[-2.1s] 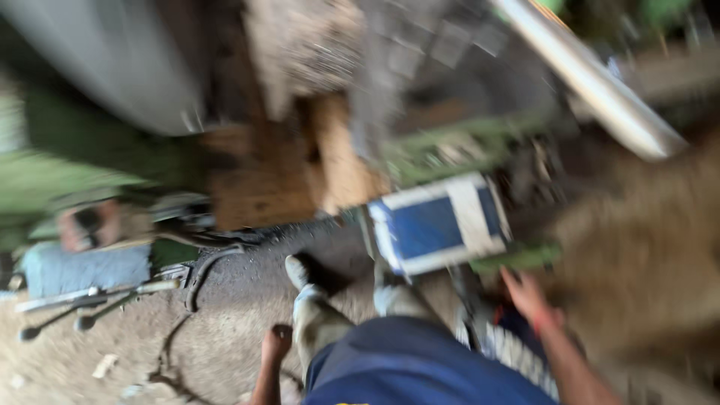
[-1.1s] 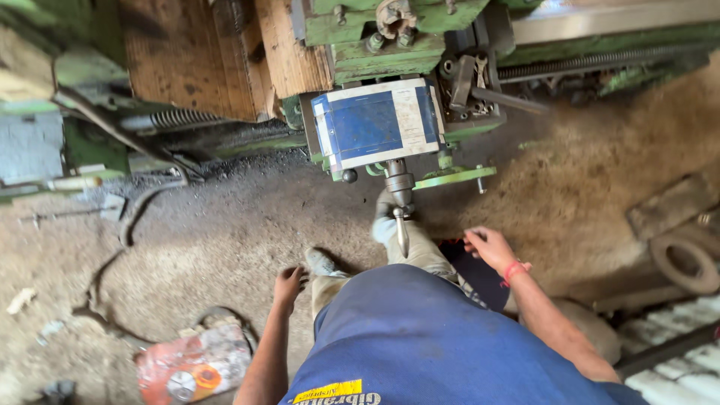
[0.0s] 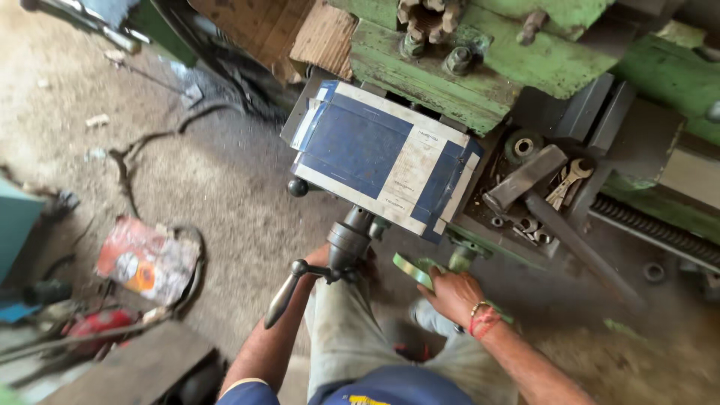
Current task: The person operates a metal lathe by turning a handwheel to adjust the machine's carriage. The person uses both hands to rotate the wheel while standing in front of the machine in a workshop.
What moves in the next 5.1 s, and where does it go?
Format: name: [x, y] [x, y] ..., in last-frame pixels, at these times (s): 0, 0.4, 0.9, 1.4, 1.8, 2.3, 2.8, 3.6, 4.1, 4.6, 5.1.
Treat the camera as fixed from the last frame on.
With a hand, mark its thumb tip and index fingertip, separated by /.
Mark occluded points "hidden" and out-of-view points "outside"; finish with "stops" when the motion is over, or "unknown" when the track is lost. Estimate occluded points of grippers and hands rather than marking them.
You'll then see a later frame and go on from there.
green lathe handwheel: [433, 283] [441, 284] [444, 274] [439, 277] [441, 279] [443, 281] [441, 280] [442, 285] [447, 290] stops
left hand: [364, 255]/[372, 250] [399, 212]/[423, 215] [427, 232]/[424, 223] [417, 253]/[412, 234] [419, 253]/[413, 234] [422, 255]/[415, 234] [419, 255]/[414, 236] [420, 259]/[415, 238] [424, 264]/[417, 243] stops
right hand: [422, 287]/[435, 275] [447, 286]/[461, 267] [457, 278]/[475, 261] [451, 286]/[470, 278] [456, 291]/[472, 281] [459, 289]/[477, 279] [458, 291]/[476, 282] [457, 297]/[476, 286] [463, 301]/[481, 290] [467, 303]/[486, 291] [469, 302]/[488, 292]

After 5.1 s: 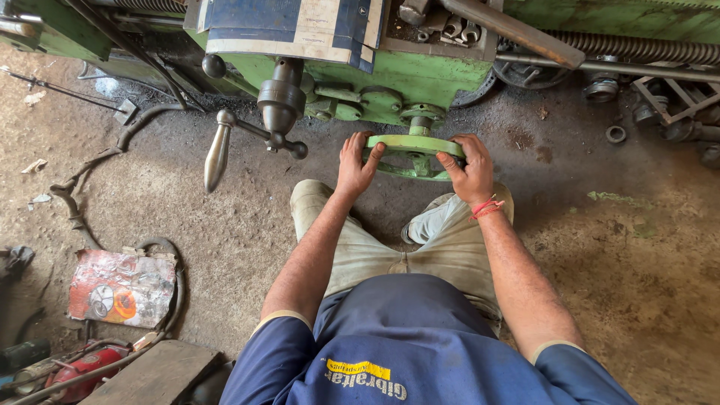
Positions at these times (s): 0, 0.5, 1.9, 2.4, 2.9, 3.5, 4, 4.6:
left hand: [385, 141]/[374, 130] [387, 141]/[373, 130] [395, 133]/[387, 121] [391, 142]/[375, 130] [389, 146]/[378, 140] [390, 144]/[378, 138] [391, 145]/[378, 140] [399, 150]/[385, 139]
right hand: [432, 149]/[448, 138] [439, 149]/[452, 138] [417, 138]/[435, 116] [410, 152]/[427, 136] [405, 156]/[425, 138] [405, 155]/[428, 139] [407, 156]/[431, 141] [421, 155]/[444, 147]

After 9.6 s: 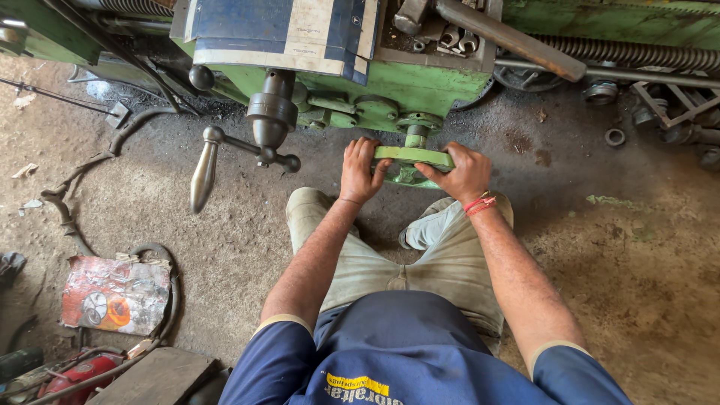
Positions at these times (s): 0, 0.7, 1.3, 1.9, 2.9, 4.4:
left hand: [392, 158]/[378, 142] [400, 160]/[384, 142] [376, 154]/[368, 147] [379, 156]/[369, 145] [380, 158]/[369, 146] [388, 160]/[374, 146]
right hand: [416, 165]/[445, 159] [422, 166]/[451, 161] [425, 165]/[452, 160] [401, 164]/[427, 151] [406, 163]/[435, 156] [414, 165]/[443, 159]

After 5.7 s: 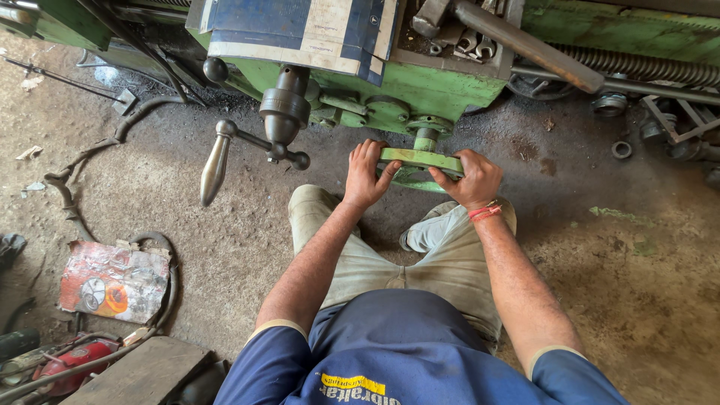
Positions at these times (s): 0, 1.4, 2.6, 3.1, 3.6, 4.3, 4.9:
right hand: [427, 167]/[455, 161] [439, 163]/[463, 155] [424, 162]/[440, 140] [416, 154]/[436, 143] [419, 156]/[440, 149] [428, 151]/[441, 153] [430, 151]/[440, 153]

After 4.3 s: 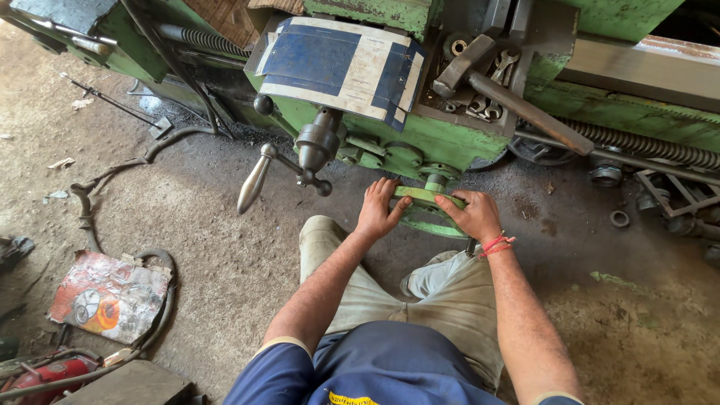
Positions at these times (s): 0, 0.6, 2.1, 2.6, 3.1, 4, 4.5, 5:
right hand: [436, 199]/[448, 203] [439, 199]/[447, 203] [449, 198]/[453, 208] [450, 197]/[459, 216] [453, 197]/[463, 217] [458, 197]/[462, 216] [422, 209]/[439, 187] [420, 207]/[446, 194]

